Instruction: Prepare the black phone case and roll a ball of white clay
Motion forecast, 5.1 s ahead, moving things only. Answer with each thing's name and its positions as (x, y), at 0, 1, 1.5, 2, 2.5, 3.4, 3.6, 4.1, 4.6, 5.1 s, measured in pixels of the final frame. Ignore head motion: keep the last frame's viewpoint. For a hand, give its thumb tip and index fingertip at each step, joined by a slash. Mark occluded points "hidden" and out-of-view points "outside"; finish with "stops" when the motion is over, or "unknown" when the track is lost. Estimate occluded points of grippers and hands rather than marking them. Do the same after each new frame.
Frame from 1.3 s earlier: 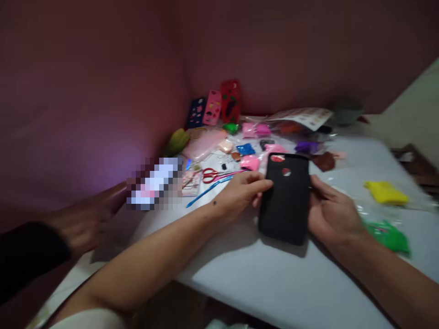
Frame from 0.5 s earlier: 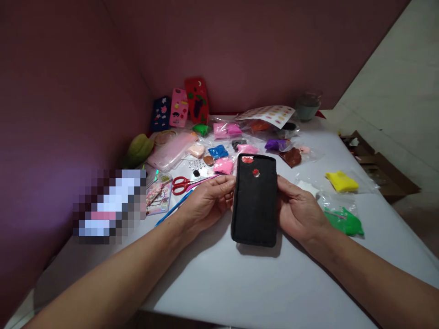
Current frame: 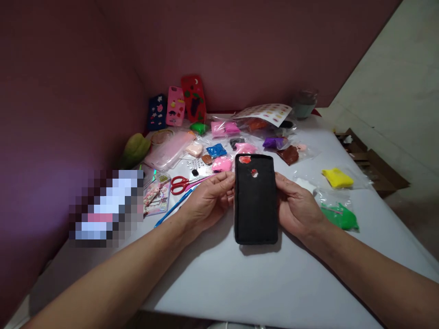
black phone case: (256, 199) (265, 199) (262, 197) (262, 199) (260, 202) (242, 229) (243, 233) (244, 221) (244, 224) (245, 224)
left hand: (240, 178)/(238, 184) (250, 187)/(248, 192) (250, 189)/(248, 193) (252, 192)/(247, 196) (249, 186)/(242, 194) (247, 199)/(246, 204) (247, 199)/(247, 202) (241, 203)/(241, 202) (241, 203)/(244, 203) (243, 202)/(244, 205)

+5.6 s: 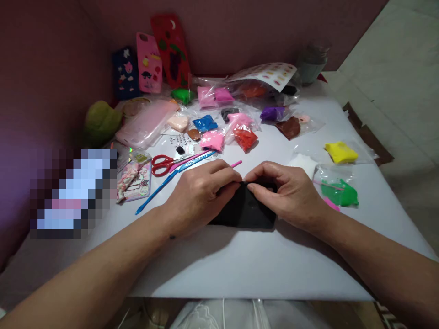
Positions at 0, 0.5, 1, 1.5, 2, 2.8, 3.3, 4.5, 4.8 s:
black phone case: (241, 207) (242, 209) (243, 209) (234, 199) (234, 198) (236, 195) (236, 190) (236, 178) (238, 179)
left hand: (235, 182)/(240, 185) (239, 184)/(242, 186) (239, 183)/(241, 184) (220, 182)/(227, 167) (226, 177)/(228, 175) (225, 174)/(226, 174) (216, 168)/(219, 168) (217, 171)/(220, 157) (218, 170)/(219, 155)
right hand: (252, 185)/(248, 188) (252, 187)/(249, 187) (250, 186)/(250, 187) (253, 184)/(253, 180) (249, 181)/(248, 176) (252, 177)/(250, 177) (254, 176)/(254, 167) (261, 166)/(261, 154) (262, 165)/(266, 155)

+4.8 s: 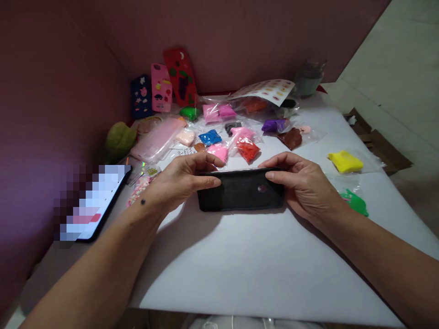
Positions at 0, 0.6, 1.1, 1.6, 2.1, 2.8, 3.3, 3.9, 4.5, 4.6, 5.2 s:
black phone case: (241, 190) (242, 190) (252, 173) (263, 175) (260, 177) (256, 172) (263, 169) (262, 169) (261, 168) (261, 168) (266, 164)
left hand: (223, 182)/(223, 168) (228, 176)/(223, 169) (233, 179)/(229, 164) (247, 197)/(241, 176) (256, 205)/(248, 179) (249, 192)/(243, 174) (247, 195)/(249, 183) (254, 207)/(258, 208) (252, 205)/(259, 206) (253, 204)/(259, 208) (252, 202)/(252, 201)
right hand: (264, 177)/(268, 167) (273, 167)/(268, 155) (263, 172)/(260, 156) (254, 186)/(250, 170) (249, 199)/(241, 181) (249, 197)/(245, 188) (257, 187)/(255, 178) (255, 189)/(250, 177) (255, 190)/(249, 173) (253, 190)/(248, 173) (257, 185)/(253, 171)

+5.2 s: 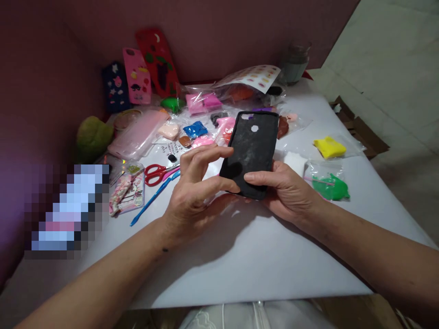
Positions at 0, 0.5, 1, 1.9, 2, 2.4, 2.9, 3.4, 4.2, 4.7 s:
black phone case: (250, 154) (251, 152) (233, 162) (233, 171) (232, 172) (230, 182) (234, 187) (236, 196) (241, 220) (241, 229)
left hand: (238, 194)/(238, 193) (234, 194)/(235, 186) (238, 185)/(236, 174) (232, 187)/(229, 169) (234, 189)/(228, 169) (237, 187)/(231, 165) (240, 192)/(232, 167) (243, 195)/(233, 169) (228, 174)/(225, 154) (226, 175)/(226, 176)
right hand: (242, 176)/(238, 162) (242, 176)/(238, 162) (232, 198)/(227, 185) (239, 189)/(234, 170) (237, 190)/(232, 171) (231, 189)/(225, 179) (234, 184)/(229, 177) (234, 181)/(231, 176) (233, 185)/(230, 181) (230, 193)/(227, 188)

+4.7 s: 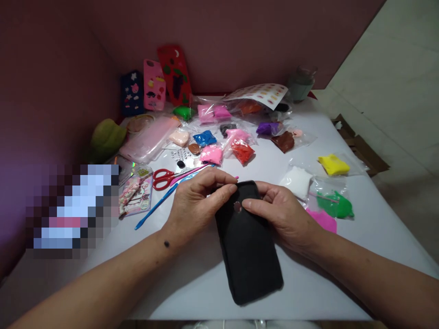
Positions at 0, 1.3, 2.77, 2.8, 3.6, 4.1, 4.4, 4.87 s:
black phone case: (248, 240) (249, 241) (245, 209) (243, 207) (253, 195) (251, 204) (254, 214) (252, 219)
left hand: (236, 185)/(236, 187) (241, 188)/(241, 182) (238, 194)/(230, 169) (236, 192)/(228, 167) (239, 186)/(244, 179) (238, 180)/(235, 188) (236, 179)/(234, 190) (231, 172)/(228, 188)
right hand: (238, 203)/(235, 198) (250, 182)/(251, 195) (261, 171)/(256, 181) (258, 174)/(252, 182) (248, 191)/(238, 180) (248, 196)/(238, 181) (248, 198)/(238, 183) (245, 202)/(235, 184)

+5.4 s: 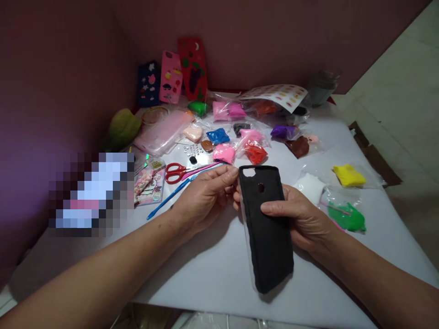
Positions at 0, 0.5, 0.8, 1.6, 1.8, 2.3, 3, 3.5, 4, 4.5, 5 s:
black phone case: (266, 228) (266, 227) (268, 226) (268, 233) (268, 230) (269, 233) (265, 239) (266, 240) (264, 235) (265, 236) (259, 226)
left hand: (244, 168)/(239, 185) (244, 169)/(240, 186) (247, 173)/(242, 187) (243, 176)/(251, 173) (243, 172)/(254, 167) (239, 174)/(253, 168) (248, 183)/(251, 179) (249, 184)/(253, 180) (245, 178)/(245, 179) (252, 185)/(251, 182) (247, 179)/(243, 173)
right hand: (259, 209)/(244, 188) (258, 208)/(247, 189) (261, 208)/(247, 189) (263, 221)/(246, 198) (262, 221)/(249, 199) (258, 220)/(251, 201) (251, 225)/(251, 208) (249, 227)/(249, 210) (270, 184)/(270, 198) (269, 186)/(264, 197) (268, 186)/(268, 200)

